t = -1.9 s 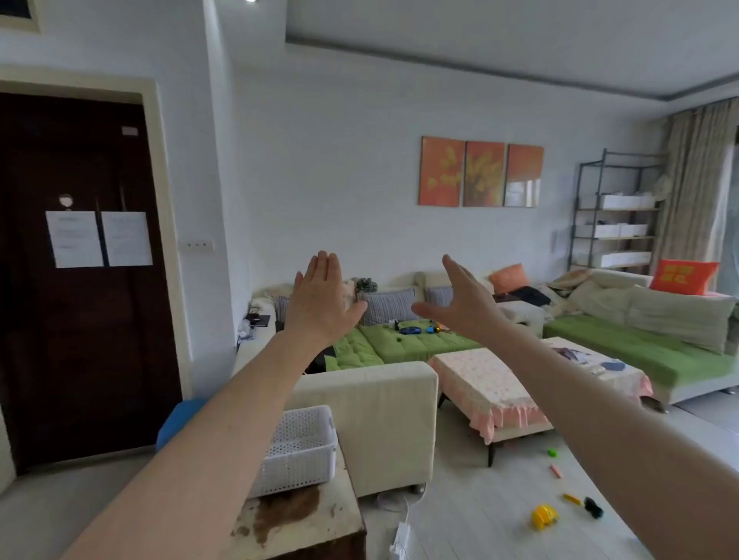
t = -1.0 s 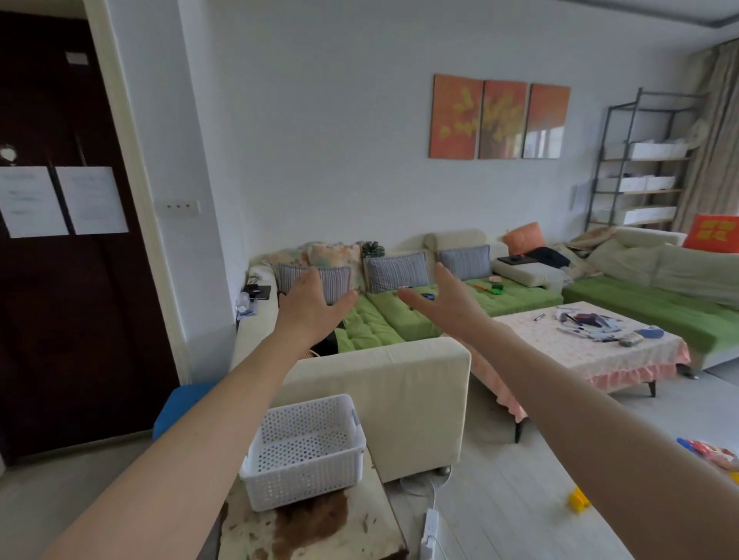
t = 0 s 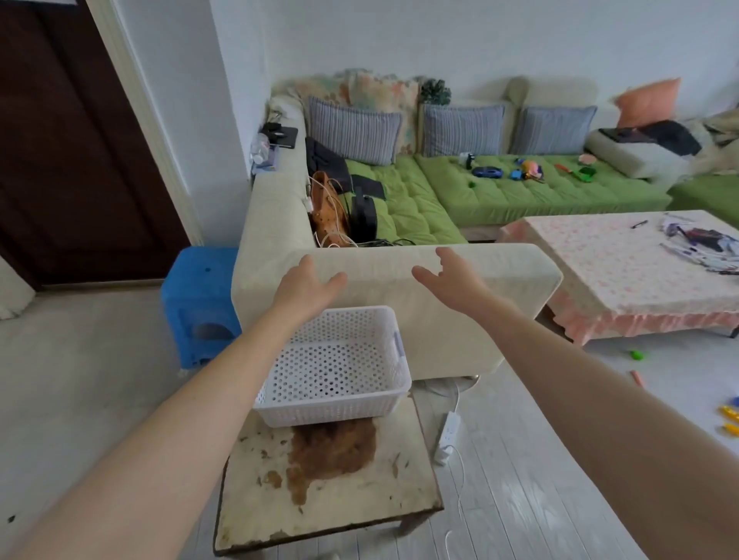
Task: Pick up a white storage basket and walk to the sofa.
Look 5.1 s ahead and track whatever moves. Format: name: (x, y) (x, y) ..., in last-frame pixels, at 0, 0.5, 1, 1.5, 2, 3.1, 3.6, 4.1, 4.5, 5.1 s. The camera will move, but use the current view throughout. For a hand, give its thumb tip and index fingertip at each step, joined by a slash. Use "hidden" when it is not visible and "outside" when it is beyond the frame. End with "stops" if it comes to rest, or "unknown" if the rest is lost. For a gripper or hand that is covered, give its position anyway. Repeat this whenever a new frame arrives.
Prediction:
white basket with grey handles: (333, 365) (333, 365) (330, 364) (335, 358) (354, 292) (600, 200) (667, 189) (694, 186) (735, 174) (709, 164)
left hand: (346, 272)/(318, 259) (306, 314)/(286, 314) (274, 362)/(254, 355) (255, 354)/(254, 347) (262, 277)/(259, 276) (481, 142)/(495, 134) (565, 119)/(580, 116) (613, 121)/(635, 118) (655, 128)/(675, 125) (650, 123)/(662, 121)
right hand: (413, 267)/(439, 249) (386, 312)/(401, 303) (391, 358)/(401, 347) (409, 349)/(410, 342) (445, 286)/(445, 283) outside outside outside outside outside

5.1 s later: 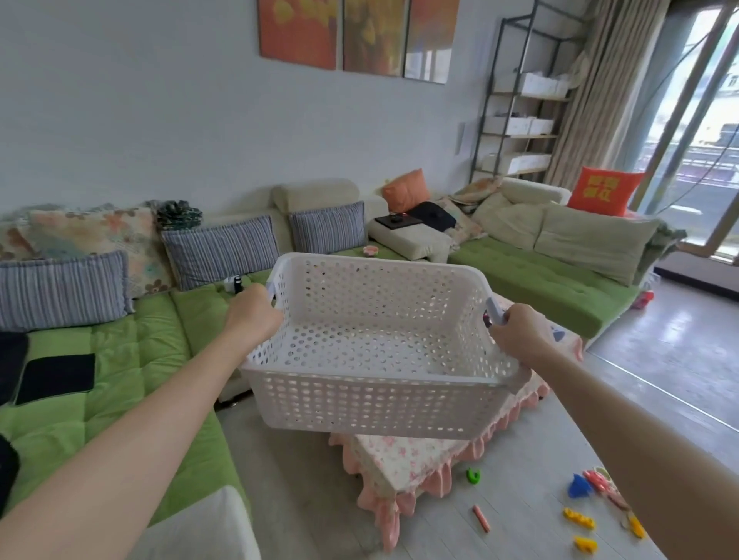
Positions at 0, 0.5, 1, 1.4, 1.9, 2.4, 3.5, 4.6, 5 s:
white basket with grey handles: (381, 344) (401, 323) (402, 355) (402, 381) (400, 392) (399, 374) (394, 390) (428, 325) (455, 324)
left hand: (262, 313)/(271, 312) (325, 298)/(327, 299) (349, 326)/(347, 322) (354, 348)/(356, 346) (356, 366)/(356, 358) (361, 364)/(348, 364) (351, 399)/(357, 394) (386, 322)/(384, 319) (418, 328)/(414, 326)
right hand: (501, 329)/(504, 336) (480, 325)/(486, 334) (461, 372)/(461, 378) (448, 408)/(444, 412) (444, 419)/(442, 421) (445, 367)/(443, 371) (436, 382)/(428, 380) (460, 313)/(461, 313) (485, 314)/(486, 315)

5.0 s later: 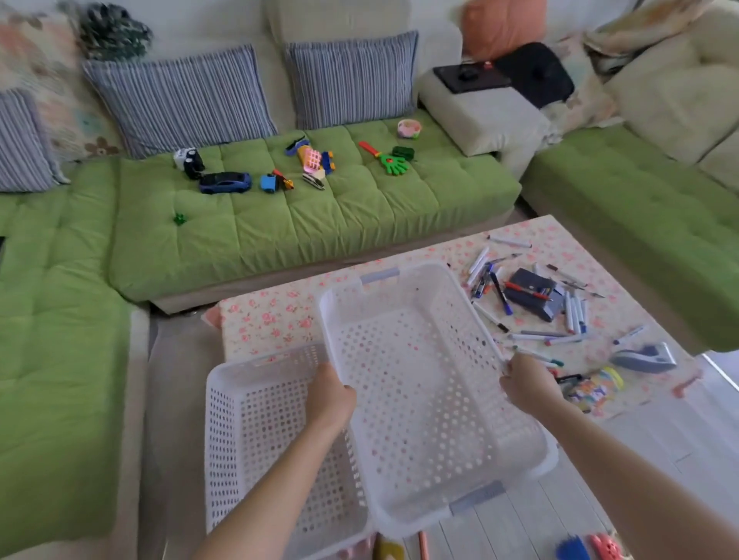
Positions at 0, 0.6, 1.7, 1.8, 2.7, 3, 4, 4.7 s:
white basket with grey handles: (430, 390) (431, 400) (419, 402) (420, 400) (362, 424) (362, 424) (362, 424) hidden
plain white perforated basket: (271, 445) (271, 445) (271, 445) (271, 445) (312, 445) (320, 445) (264, 343) (46, 221)
left hand: (342, 385)/(342, 370) (363, 407)/(357, 391) (358, 408)/(359, 389) (357, 402)/(359, 386) (200, 466)/(194, 466) (218, 476)/(211, 475) (69, 401)/(74, 401) outside
right hand: (510, 378)/(512, 378) (494, 400)/(495, 400) (474, 394)/(472, 388) (464, 384)/(461, 377) (355, 432)/(359, 426) (364, 455)/(367, 448) (311, 341)/(305, 351) outside

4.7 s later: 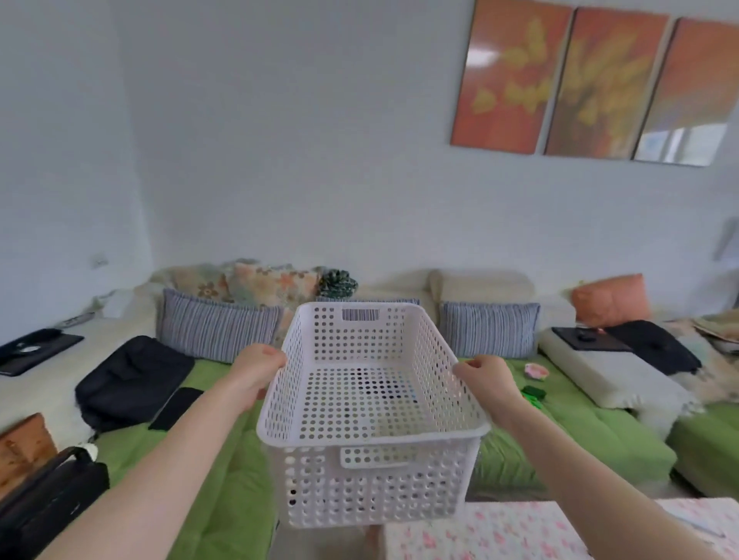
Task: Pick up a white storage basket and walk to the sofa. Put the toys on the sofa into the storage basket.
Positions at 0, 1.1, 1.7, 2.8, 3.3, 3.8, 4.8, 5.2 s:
plain white perforated basket: (367, 406) (338, 296) (336, 275) (333, 280) (317, 312) (323, 332) (326, 341) (326, 347)
white and black toy truck: (358, 365) (358, 365) (358, 365) (358, 365) (358, 365) (358, 365) (344, 393) (341, 453)
left hand: (285, 363)/(290, 366) (288, 273)/(296, 269) (298, 256)/(304, 252) (307, 264)/(307, 259) (296, 298)/(296, 293) (304, 323)/(308, 316) (313, 333)/(316, 323) (314, 339)/(319, 327)
right hand: (456, 373)/(465, 377) (396, 281)/(398, 278) (379, 266)/(382, 264) (365, 270)/(366, 269) (349, 310)/(349, 309) (349, 349)/(348, 347) (341, 341)/(345, 343) (357, 383)/(359, 387)

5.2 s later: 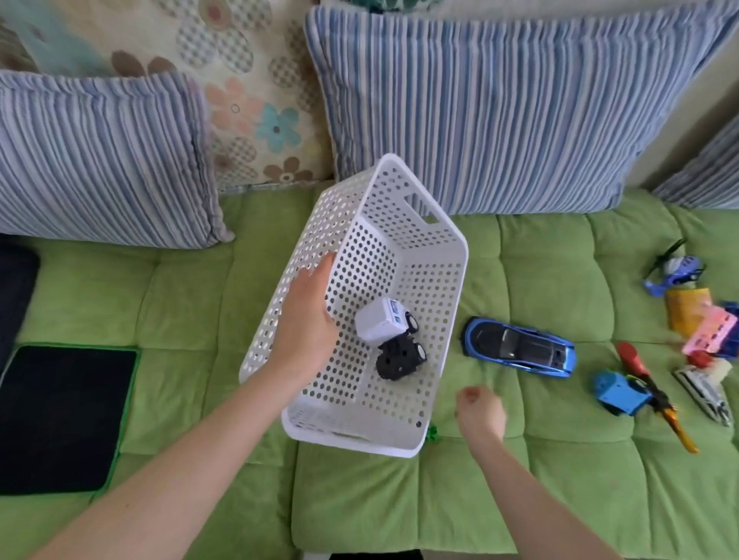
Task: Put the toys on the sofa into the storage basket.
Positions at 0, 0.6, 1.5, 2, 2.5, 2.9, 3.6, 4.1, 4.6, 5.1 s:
plain white perforated basket: (367, 309) (374, 318) (472, 267) (523, 265) (575, 282) (571, 281) (586, 287) (682, 271) (717, 245) (709, 242)
small green plastic toy: (432, 433) (467, 369) (456, 290) (456, 290) hidden hidden hidden hidden hidden hidden
blue toy sports car: (520, 348) (520, 348) (501, 353) (544, 313) (486, 307) stops
light blue toy vehicle: (621, 394) (621, 394) (621, 394) (621, 394) (621, 394) (592, 392) (553, 293) (558, 244) stops
red, black and gold toy sword: (656, 396) (656, 396) (656, 396) (656, 396) (656, 396) (656, 394) (588, 302) (582, 284) stops
pink toy cart basket: (710, 330) (710, 330) (710, 330) (710, 330) (710, 330) (710, 330) (710, 330) (710, 330) (698, 332) (692, 340)
left hand: (318, 304)/(331, 244) (332, 308)/(342, 253) (429, 265)/(429, 215) (487, 260)/(490, 204) (506, 286)/(518, 236) (511, 293)/(521, 240) (534, 293)/(545, 239) (623, 267)/(636, 216) (680, 243)/(695, 192) (666, 250)/(684, 197)
right hand: (460, 392)/(464, 393) (481, 376)/(474, 368) (522, 364)/(522, 319) (605, 315)/(619, 310) (613, 308)/(604, 298) (620, 403)/(622, 365) (646, 292)/(656, 273) outside (697, 322)/(719, 304) (679, 317)/(705, 321)

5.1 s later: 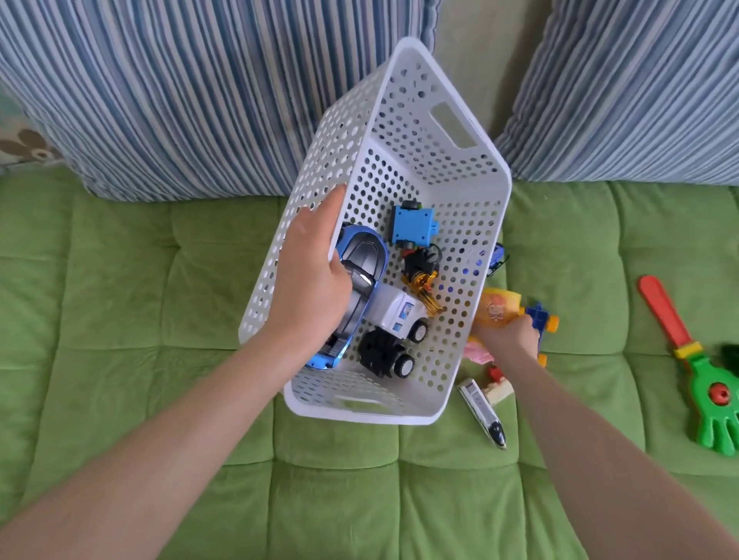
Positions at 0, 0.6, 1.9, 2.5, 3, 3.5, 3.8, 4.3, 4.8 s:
plain white perforated basket: (387, 242) (377, 248) (383, 253) (388, 249) (401, 253) (398, 260) (395, 267) (559, 355) outside
pink toy cart basket: (479, 349) (435, 343) stops
yellow toy can: (498, 309) (424, 266) stops
white and grey toy train: (483, 413) (483, 413) (406, 289) (411, 317) stops
cream and red toy piece: (498, 387) (498, 387) (431, 252) (382, 220) (382, 220) (382, 220) (382, 220) hidden hidden
blue toy helicopter: (497, 257) (497, 257) (497, 257) (497, 260) (520, 321) (523, 315) (565, 268) (468, 220) (468, 220)
blue toy cart base with orange wheels: (538, 324) (538, 324) (538, 324) (538, 324) (538, 324) (536, 344) (570, 308) (488, 242) (488, 242)
left hand: (328, 254)/(341, 178) (307, 252)/(328, 181) (324, 250)/(342, 179) (325, 247)/(337, 179) (356, 244)/(368, 176) (351, 256)/(363, 190) (344, 261)/(358, 188) (466, 293)/(490, 205) (708, 287)/outside
right hand: (464, 321)/(508, 323) (496, 297)/(514, 286) (442, 289)/(461, 259) (487, 266)/(495, 245) (538, 322)/(546, 318) (545, 331)/(542, 333) (594, 290)/(585, 293) (738, 321)/(711, 314) outside

